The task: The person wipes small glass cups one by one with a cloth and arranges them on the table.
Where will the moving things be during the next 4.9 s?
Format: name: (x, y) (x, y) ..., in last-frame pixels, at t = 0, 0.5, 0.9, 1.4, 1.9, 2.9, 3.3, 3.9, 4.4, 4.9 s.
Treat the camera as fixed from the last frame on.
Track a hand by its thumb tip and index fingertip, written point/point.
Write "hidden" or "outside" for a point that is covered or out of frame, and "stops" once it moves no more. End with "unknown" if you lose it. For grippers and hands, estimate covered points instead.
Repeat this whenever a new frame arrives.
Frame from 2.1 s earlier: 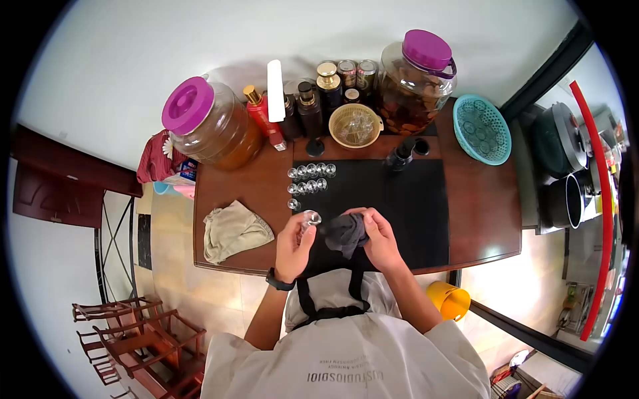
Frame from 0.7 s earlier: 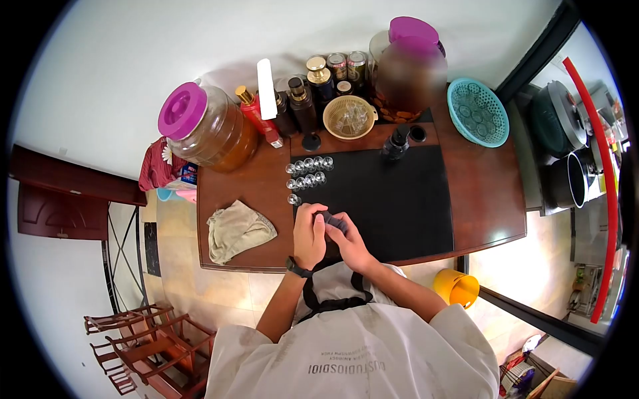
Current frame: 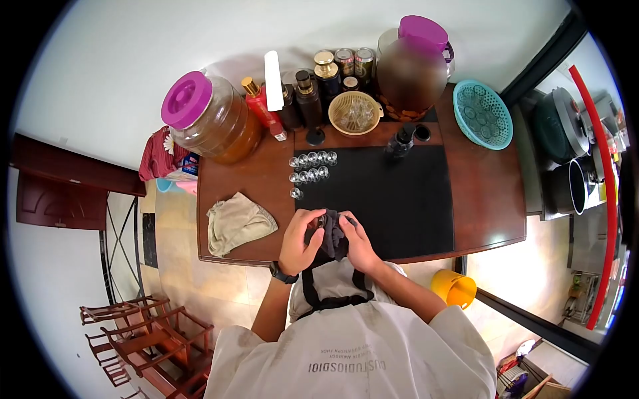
dark gray cloth: (332, 235) (333, 234) (331, 234) (329, 232) (329, 229) (325, 231) (340, 219) (328, 236) (339, 240) (339, 242)
small stemmed glass cup: (318, 223) (317, 227) (317, 227) hidden hidden hidden (319, 219) (315, 234) (321, 233) (328, 233)
left hand: (322, 229)/(322, 214) (320, 234)/(320, 218) (317, 235)/(320, 218) (315, 218)/(317, 213) (311, 211)/(321, 211) (310, 213)/(315, 219) (297, 210)/(306, 215) (301, 211)/(307, 217) (319, 216)/(318, 220) (322, 222)/(325, 221)
right hand: (342, 217)/(333, 223) (338, 222)/(332, 226) (337, 221)/(332, 226) (334, 222)/(329, 223) (324, 236)/(332, 221) (329, 231)/(331, 220) (350, 215)/(347, 209) (332, 240)/(331, 223) (337, 234)/(340, 225) (345, 240)/(331, 234)

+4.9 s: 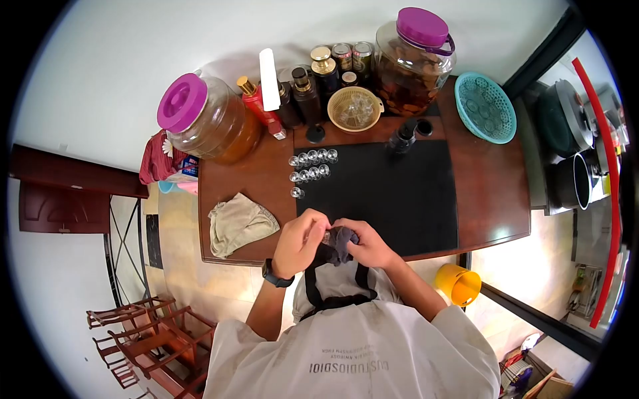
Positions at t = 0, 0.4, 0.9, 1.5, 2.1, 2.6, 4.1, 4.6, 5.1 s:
dark gray cloth: (340, 244) (346, 261) (344, 237) (354, 231) (375, 217) (382, 216) hidden hidden (381, 216)
small stemmed glass cup: (329, 236) (332, 254) (323, 245) (323, 245) (330, 232) (331, 205) (335, 168) stops
left hand: (322, 225)/(325, 225) (324, 236)/(333, 235) (313, 226)/(321, 218) (327, 253)/(326, 238) (329, 242)/(331, 228) (336, 210)/(327, 202) (346, 201)/(338, 178) (345, 202)/(340, 178) (353, 143)/(355, 132)
right hand: (346, 242)/(331, 236) (336, 256)/(327, 259) (340, 249)/(329, 236) (347, 249)/(339, 236) (381, 216)/(380, 206) (391, 219)/(397, 214) unknown

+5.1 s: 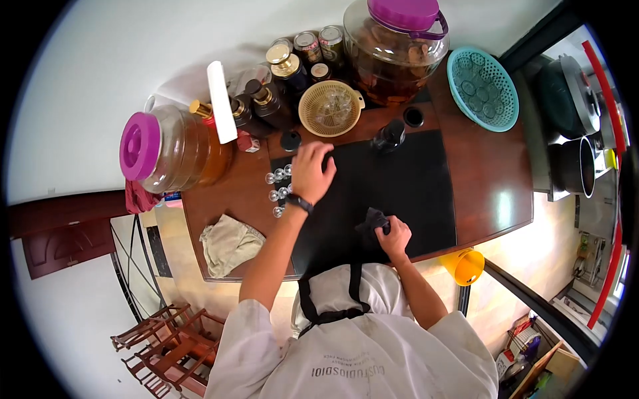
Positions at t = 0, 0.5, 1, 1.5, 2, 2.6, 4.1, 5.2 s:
dark gray cloth: (371, 224) (370, 224) (370, 226) (322, 271) (326, 269) (333, 258) (326, 266) (320, 281)
small stemmed glass cup: hidden (336, 120) (306, 235) (315, 265) hidden hidden hidden hidden
left hand: (330, 159)/(330, 147) (337, 125)/(333, 123) (307, 237)/(296, 228) (309, 267)/(313, 260) (317, 273)/(317, 259) (326, 261)/(324, 250) (324, 269)/(319, 251) (321, 278)/(317, 258)
right hand: (380, 225)/(387, 221) (377, 225)/(385, 221) (384, 225)/(382, 216) (332, 271)/(317, 255) (328, 269)/(325, 264) (333, 260)/(334, 248) (324, 261)/(324, 257) (325, 283)/(324, 274)

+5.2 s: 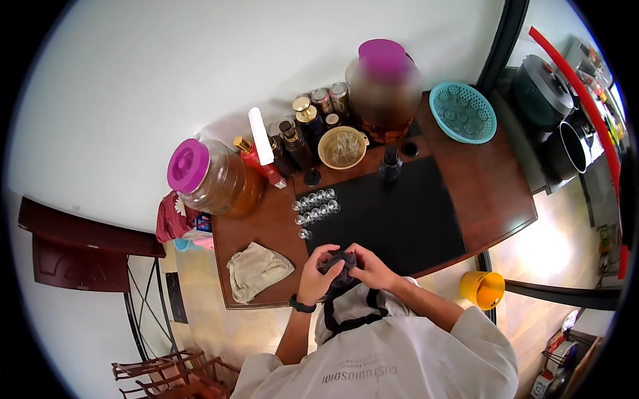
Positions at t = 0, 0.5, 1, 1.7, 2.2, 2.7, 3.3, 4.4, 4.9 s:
dark gray cloth: (340, 268) (346, 273) (339, 274) (338, 270) (341, 273) (342, 243) (343, 245) (353, 252) (349, 267)
small stemmed glass cup: hidden hidden hidden hidden (325, 260) (326, 259) (331, 262) (335, 262) (339, 265)
left hand: (341, 263)/(337, 247) (333, 261)/(339, 250) (326, 269)/(330, 258) (311, 252)/(322, 246) (307, 252)/(315, 243) (309, 251)/(316, 244) (316, 254)/(323, 249) (317, 250)/(322, 249) (328, 261)/(331, 261)
right hand: (345, 271)/(344, 262) (350, 272)/(351, 261) (341, 278)/(334, 267) (343, 267)/(342, 261) (344, 269)/(345, 257) (352, 256)/(351, 251) (348, 267)/(344, 255) (347, 268)/(349, 255) (351, 263)/(352, 257)

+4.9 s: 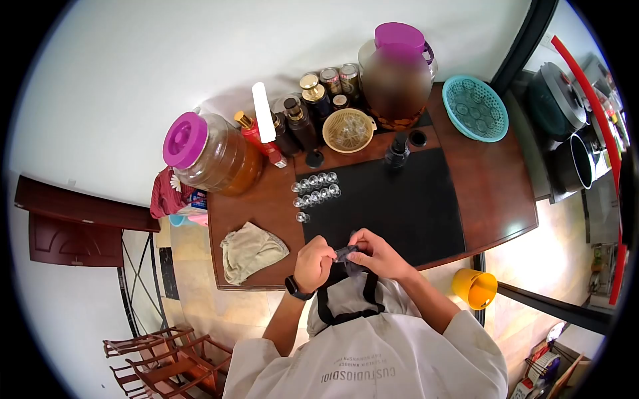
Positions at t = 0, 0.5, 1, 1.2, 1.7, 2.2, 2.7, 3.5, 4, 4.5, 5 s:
dark gray cloth: (348, 258) (353, 225) (350, 257) (347, 241) (356, 263) (340, 228) (340, 251) (341, 257) (338, 236) (341, 234) (344, 250)
small stemmed glass cup: (338, 255) (332, 253) (328, 248) (326, 247) (333, 243) (317, 232) (336, 243) hidden hidden hidden hidden
left hand: (326, 250)/(331, 251) (322, 251)/(326, 245) (334, 261)/(336, 247) (328, 257)/(326, 238) (333, 250)/(335, 235) (321, 235)/(316, 225) (343, 248)/(333, 235) (333, 235)/(336, 231) (328, 244)/(344, 229) (335, 248)/(334, 243) (338, 241)/(334, 235)
right hand: (351, 255)/(352, 248) (344, 258)/(344, 248) (343, 254)/(348, 247) (342, 249)/(344, 240) (342, 240)/(345, 236) (344, 248)/(345, 239) (344, 230)/(341, 226) (342, 231)/(340, 236) (342, 246)/(340, 231) (344, 240)/(349, 227) (348, 236)/(344, 230)

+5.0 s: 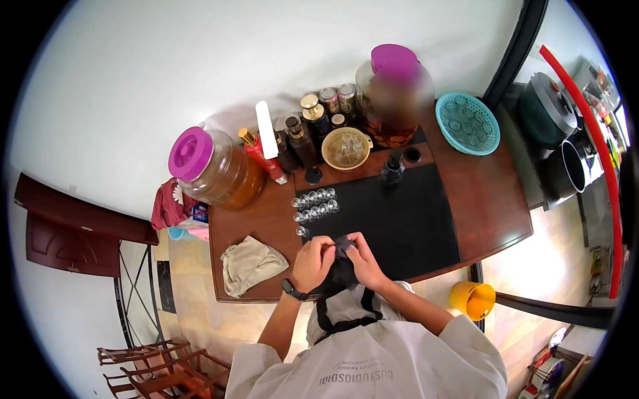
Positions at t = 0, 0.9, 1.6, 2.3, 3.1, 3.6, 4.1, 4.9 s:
dark gray cloth: (342, 259) (334, 257) (334, 265) (375, 244) stops
small stemmed glass cup: hidden hidden hidden (310, 229) (311, 228) (309, 226) (316, 216) hidden
small stemmed glass cup: hidden hidden hidden hidden hidden hidden (336, 154) (322, 201)
left hand: (337, 250)/(333, 245) (314, 237)/(325, 247) (315, 262)/(316, 257) (312, 232)/(307, 224) (312, 232)/(309, 223) (313, 227)/(307, 219) (338, 159)/(335, 153) (325, 196)/(327, 199)
right hand: (346, 246)/(343, 241) (333, 270)/(330, 257) (336, 267)/(338, 260) (383, 245)/(388, 240) (382, 245)/(388, 240) (382, 243)/(389, 239) (382, 245)/(387, 240) (384, 238)/(388, 236)

